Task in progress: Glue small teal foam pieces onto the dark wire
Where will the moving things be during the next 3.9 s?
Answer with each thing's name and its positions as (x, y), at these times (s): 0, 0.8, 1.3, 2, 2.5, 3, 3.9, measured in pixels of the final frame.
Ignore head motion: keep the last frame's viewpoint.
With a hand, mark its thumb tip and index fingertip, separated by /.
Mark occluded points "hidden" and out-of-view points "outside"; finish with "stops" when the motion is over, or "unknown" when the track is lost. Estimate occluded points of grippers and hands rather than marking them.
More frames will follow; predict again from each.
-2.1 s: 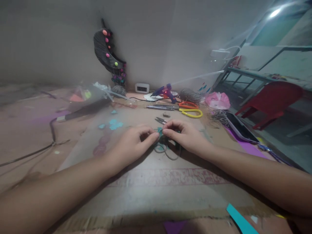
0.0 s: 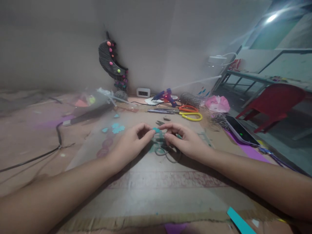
small teal foam piece: (156, 131) (160, 133) (158, 131) (156, 129) (155, 126) (154, 124) (154, 124)
blue hot glue gun: (165, 97) (165, 97) (165, 97) (167, 94) (192, 103) (190, 113) (186, 133)
right hand: (164, 136)/(158, 130) (162, 134)/(164, 139) (178, 110)/(177, 111) (166, 101)/(169, 99) (181, 109)/(180, 110) unknown

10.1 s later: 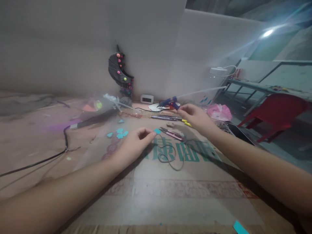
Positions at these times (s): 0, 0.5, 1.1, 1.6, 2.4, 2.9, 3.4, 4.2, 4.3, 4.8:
small teal foam piece: (157, 131) (158, 132) (162, 139) (159, 132) (159, 138) (158, 138) (161, 139) (161, 139) (161, 139) (157, 134)
left hand: (156, 133)/(154, 139) (157, 134)/(155, 140) (161, 141)/(159, 148) (159, 135)/(155, 142) (162, 140)/(158, 148) (161, 140)/(158, 146) (161, 142)/(158, 146) (161, 142)/(159, 147) (161, 141)/(159, 146) (160, 137)/(155, 143)
right hand: (177, 112)/(178, 113) (167, 138)/(167, 136) (170, 133)/(169, 134) (167, 135)/(167, 141) (163, 140)/(163, 140) (163, 138)/(165, 140) (161, 143)/(164, 140) (162, 142)/(164, 139) (161, 144)/(162, 138) (181, 122)/(181, 119)

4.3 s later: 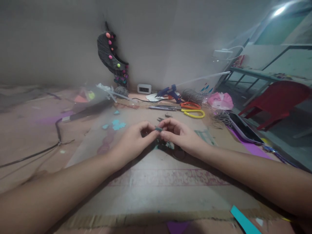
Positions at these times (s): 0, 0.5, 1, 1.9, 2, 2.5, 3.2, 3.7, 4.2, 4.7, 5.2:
left hand: (159, 132)/(157, 137) (158, 127)/(153, 134) (159, 129)/(154, 135) (157, 129)/(159, 126) (157, 127)/(158, 129) (158, 125)/(157, 129) (160, 129)/(156, 132) (161, 132)/(158, 136) (161, 134)/(158, 138) stops
right hand: (159, 134)/(160, 128) (180, 110)/(180, 107) (164, 124)/(162, 126) (160, 129)/(164, 131) (160, 129)/(164, 131) (161, 127)/(165, 130) (160, 128)/(162, 132) (161, 129)/(162, 131) (161, 129)/(163, 132) (169, 118)/(165, 119) (168, 124)/(172, 120)

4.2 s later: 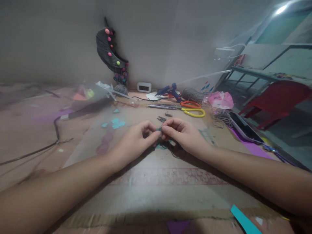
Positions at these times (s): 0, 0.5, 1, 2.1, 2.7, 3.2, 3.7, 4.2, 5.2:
right hand: (161, 128)/(163, 131) (169, 117)/(165, 118) (169, 123)/(173, 119) (172, 126)/(171, 124) (172, 125)/(174, 124) (168, 125)/(167, 123) (162, 130)/(161, 131) (164, 131)/(162, 131) (168, 120)/(166, 124)

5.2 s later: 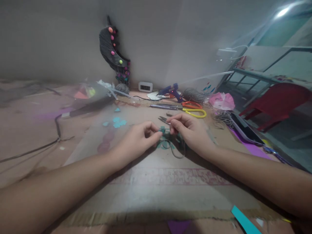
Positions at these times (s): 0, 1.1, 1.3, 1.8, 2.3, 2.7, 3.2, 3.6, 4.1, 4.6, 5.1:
small pink thread snips: (165, 120) (170, 122) (170, 122) (175, 121) (169, 125) (169, 126) (169, 126) (172, 121) (169, 125) stops
left hand: (161, 134)/(160, 137) (161, 129)/(156, 134) stops
right hand: (170, 120)/(168, 124) (168, 126)/(166, 120) (172, 122)/(167, 121) (175, 124)/(169, 115) (171, 128)/(166, 119) (169, 129)/(166, 121) (170, 130)/(166, 122) (173, 125)/(167, 117) (170, 128)/(166, 120) stops

